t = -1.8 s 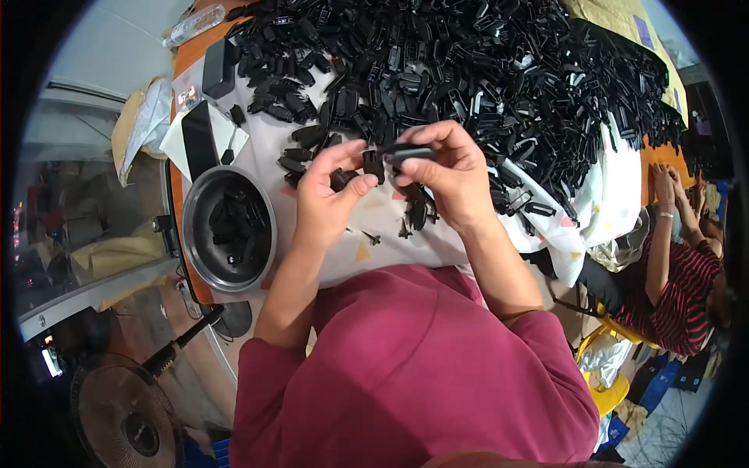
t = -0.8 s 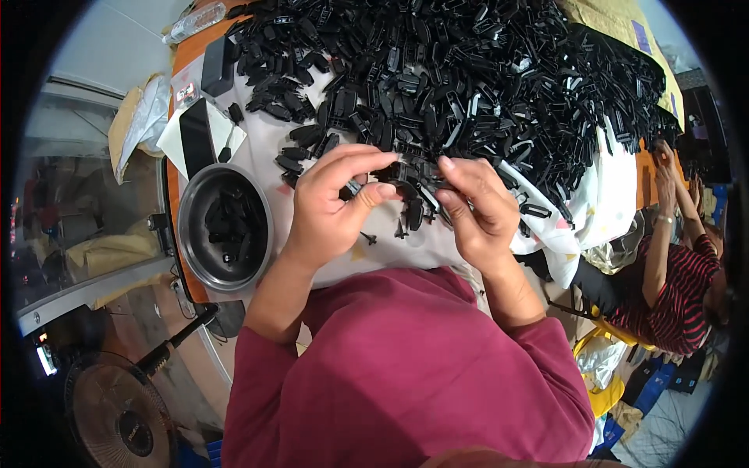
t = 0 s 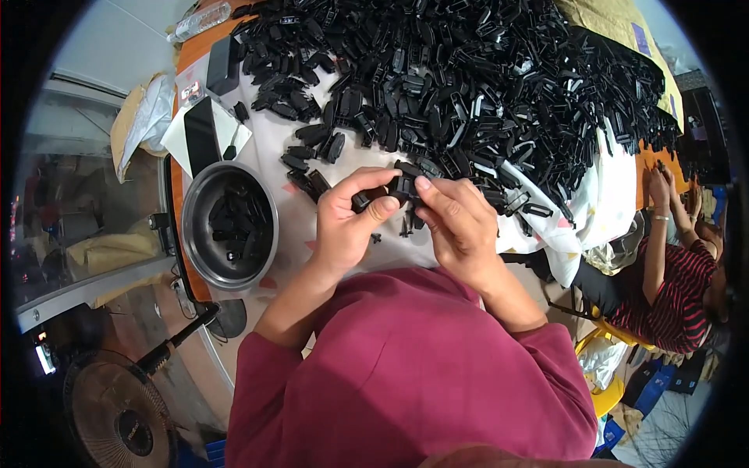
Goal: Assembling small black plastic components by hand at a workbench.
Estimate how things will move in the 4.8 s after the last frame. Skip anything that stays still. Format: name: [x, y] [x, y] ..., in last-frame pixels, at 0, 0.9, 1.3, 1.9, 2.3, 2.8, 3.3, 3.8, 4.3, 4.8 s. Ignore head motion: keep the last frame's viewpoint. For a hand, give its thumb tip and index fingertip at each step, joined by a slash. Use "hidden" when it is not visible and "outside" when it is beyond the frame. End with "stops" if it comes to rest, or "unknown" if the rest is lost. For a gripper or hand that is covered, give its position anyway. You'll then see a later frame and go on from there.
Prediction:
short black plastic insert: [334, 147] [337, 145] [346, 151] [367, 181] [372, 171] [374, 170] [378, 171] [240, 219] hidden hidden
long black plastic shell: hidden hidden hidden hidden [393, 172] [393, 176] [388, 174] [239, 219] hidden hidden
short black plastic insert: hidden hidden hidden hidden hidden hidden [330, 147] [330, 147] [336, 146] [371, 165]
left hand: [396, 202]/[395, 175] [340, 160]/[329, 153] [340, 165]/[328, 159] [376, 196]/[377, 171] [386, 184]/[384, 158] [377, 189]/[368, 161] [386, 183]/[383, 157] [249, 218]/[238, 202] [336, 189]/[327, 172] [388, 178]/[367, 160]
right hand: [424, 211]/[420, 183] [420, 178]/[425, 166] [450, 131]/[447, 115] [443, 128]/[448, 120] [405, 168]/[396, 152] [411, 187]/[391, 157] [408, 193]/[394, 167] [382, 209]/[383, 186] [457, 125]/[467, 118] [420, 131]/[425, 97]

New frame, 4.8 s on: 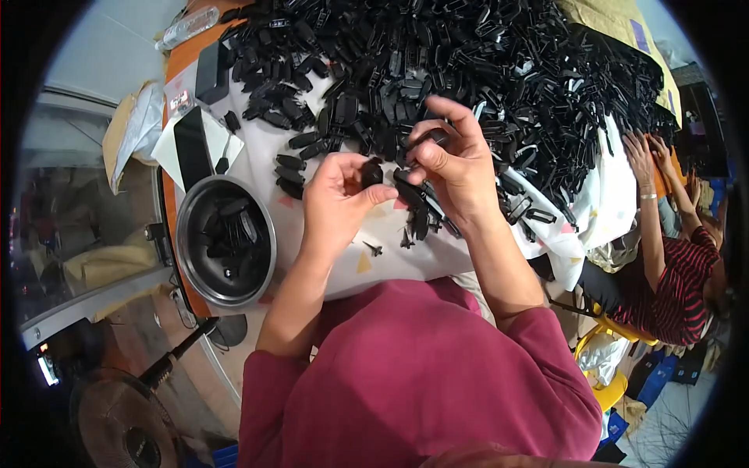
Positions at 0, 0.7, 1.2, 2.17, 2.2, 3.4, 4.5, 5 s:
short black plastic insert: [371, 174] [389, 184] [389, 188] hidden hidden hidden hidden hidden
long black plastic shell: [426, 140] [407, 186] [402, 192] hidden hidden hidden hidden hidden
short black plastic insert: hidden [331, 153] [331, 153] [331, 157] [332, 157] [394, 177] hidden hidden
long black plastic shell: hidden hidden hidden [439, 107] [440, 105] [406, 183] hidden [350, 188]
short black plastic insert: hidden hidden hidden hidden hidden [315, 149] [355, 154] [387, 175]
long black plastic shell: hidden hidden hidden hidden hidden hidden [439, 140] [410, 172]
left hand: [389, 187]/[366, 169] [390, 198]/[373, 163] [389, 199]/[381, 170] [332, 163]/[321, 157] [331, 164]/[323, 157] [389, 182]/[391, 159] [347, 171]/[338, 156] [390, 194]/[378, 156]
right hand: [423, 140]/[427, 101] [412, 191]/[404, 165] [406, 207]/[403, 181] [439, 126]/[449, 115] [441, 125]/[450, 111] [413, 201]/[406, 173] [440, 142]/[445, 131] [396, 176]/[403, 156]

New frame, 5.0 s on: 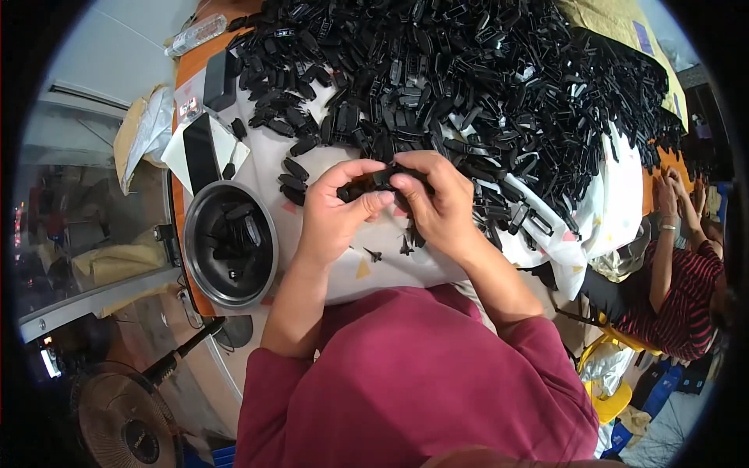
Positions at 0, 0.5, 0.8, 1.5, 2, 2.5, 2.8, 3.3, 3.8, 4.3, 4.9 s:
short black plastic insert: [382, 179] [390, 184] [393, 195] [245, 215] hidden hidden hidden hidden hidden hidden hidden
long black plastic shell: [407, 177] [420, 188] [408, 197] [245, 215] hidden hidden hidden hidden hidden hidden hidden
short black plastic insert: hidden hidden hidden hidden hidden [340, 157] [380, 174] [392, 185] [397, 197] hidden hidden
long black plastic shell: hidden hidden hidden hidden [454, 139] [405, 180] [410, 184] [414, 189] [406, 200] [385, 198] [363, 195]
short black plastic insert: hidden hidden hidden hidden hidden hidden hidden hidden hidden [322, 131] [380, 171]
long black plastic shell: hidden hidden hidden hidden hidden hidden hidden hidden hidden [450, 124] [409, 151]
left hand: [388, 199]/[377, 161] [398, 204]/[386, 173] [402, 210]/[388, 187] [238, 213]/[233, 202] [297, 149]/[296, 146] [324, 156]/[330, 151] [381, 195]/[369, 172] [391, 207]/[384, 172] [385, 197]/[391, 178] [315, 131]/[311, 131] [380, 187]/[375, 162]
right hand: [394, 180]/[400, 161] [418, 196]/[416, 161] [421, 214]/[412, 184] [470, 131]/[458, 113] [457, 148]/[458, 130] [409, 188]/[403, 162] [407, 192]/[407, 160] [429, 202]/[421, 177] [409, 212]/[419, 179] [455, 133]/[462, 130] [410, 160]/[409, 134]

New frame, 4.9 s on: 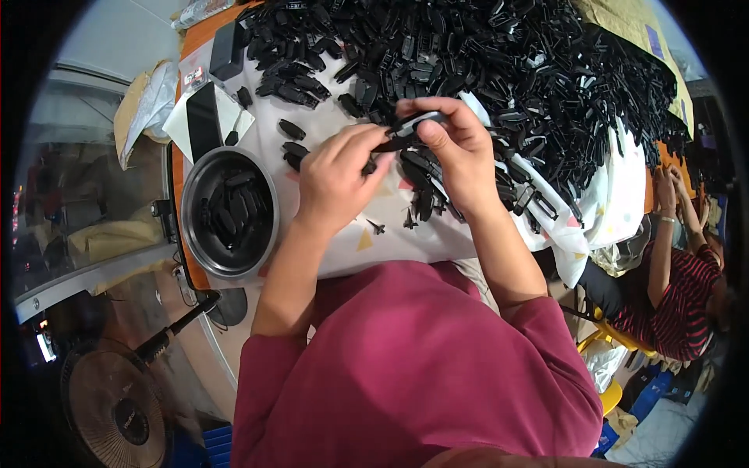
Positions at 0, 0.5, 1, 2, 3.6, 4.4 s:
long black plastic shell: [369, 166] [348, 171] [348, 178] [340, 160] hidden hidden
short black plastic insert: [387, 143] [383, 144] [395, 151] [345, 142] hidden hidden
long black plastic shell: [419, 122] [427, 142] [417, 153] [347, 143] [352, 173] hidden
short black plastic insert: hidden hidden hidden hidden [395, 163] [382, 177]
long black plastic shell: hidden hidden hidden hidden [413, 165] [391, 170]
left hand: [386, 159]/[383, 132] [385, 162]/[378, 133] [394, 174]/[384, 138] [328, 123]/[341, 119] [401, 179]/[386, 150] [367, 168]/[373, 152]
right hand: [420, 131]/[420, 105] [421, 157]/[422, 132] [432, 163]/[425, 140] [430, 96]/[435, 95] [431, 170]/[419, 146] [400, 181]/[401, 162]

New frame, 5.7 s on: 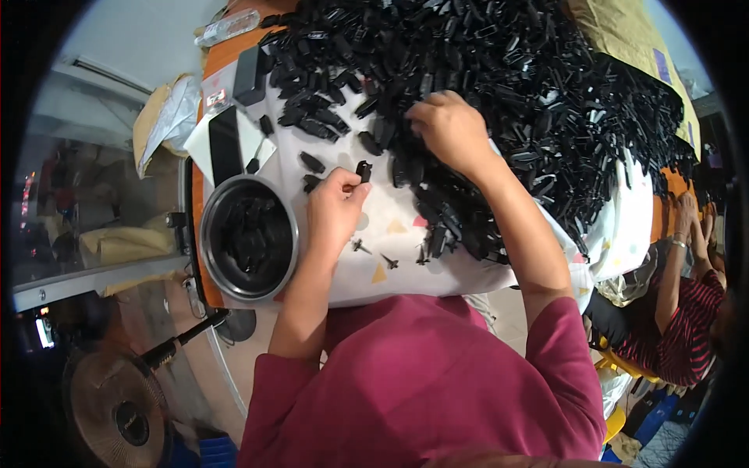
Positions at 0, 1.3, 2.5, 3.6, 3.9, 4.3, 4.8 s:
short black plastic insert: [364, 172] [405, 174] [412, 205] hidden hidden hidden hidden
long black plastic shell: hidden [425, 172] [425, 207] [372, 227] [372, 220] [404, 234] [403, 238]
short black plastic insert: hidden hidden [373, 177] [375, 186] [375, 176] [408, 177] [407, 185]
long black plastic shell: hidden hidden hidden hidden [469, 125] [467, 142] [428, 185]
left hand: [363, 189]/[354, 180] [407, 191]/[401, 163] [411, 218]/[406, 184] [379, 199]/[370, 185] [378, 183]/[370, 157] [414, 186]/[409, 156] [414, 199]/[408, 172]
right hand: [416, 130]/[415, 123] [435, 166]/[426, 165] [428, 206]/[429, 209] [506, 102]/[511, 88] [470, 132]/[477, 115] [461, 153]/[460, 137] [448, 173]/[435, 173]

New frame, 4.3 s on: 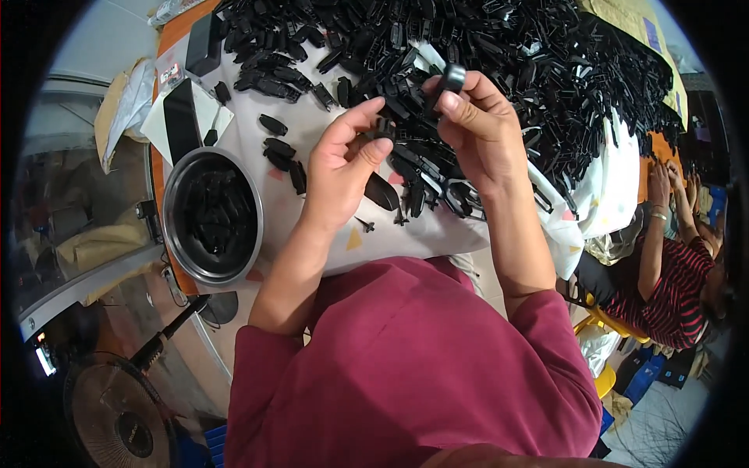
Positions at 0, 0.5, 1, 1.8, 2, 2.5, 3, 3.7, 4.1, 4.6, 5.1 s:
long black plastic shell: [380, 192] [379, 196] [384, 210] [384, 204] [361, 206] hidden hidden hidden hidden hidden hidden
short black plastic insert: [382, 129] [380, 136] [397, 149] [393, 158] [381, 160] hidden hidden hidden hidden hidden hidden
long black plastic shell: [448, 87] [405, 135] [424, 145] [401, 153] [389, 156] [371, 142] [350, 126] [350, 150] [332, 171] [217, 203] hidden
short black plastic insert: hidden hidden hidden hidden hidden [348, 90] [384, 115] [395, 152] [382, 173] hidden hidden
long black plastic shell: hidden hidden hidden hidden hidden [415, 65] [405, 103] [412, 156] [391, 168] [225, 184] hidden
left hand: [388, 138]/[381, 105] [389, 152]/[380, 123] [400, 167]/[393, 130] [382, 152]/[391, 138] [357, 147]/[376, 142] [356, 95]/[342, 85] [391, 125]/[384, 101] [402, 165]/[394, 134] [369, 169]/[374, 147] [235, 190]/[210, 170] [344, 147]/[348, 135]
right hand: [441, 98]/[439, 82] [427, 122]/[412, 122] [455, 131]/[439, 130] [404, 168]/[412, 151] [393, 173]/[400, 168] [415, 77]/[416, 61] [411, 116]/[403, 94] [427, 171]/[409, 145] [393, 188]/[397, 167] [415, 121]/[419, 104] [498, 177]/[506, 162]

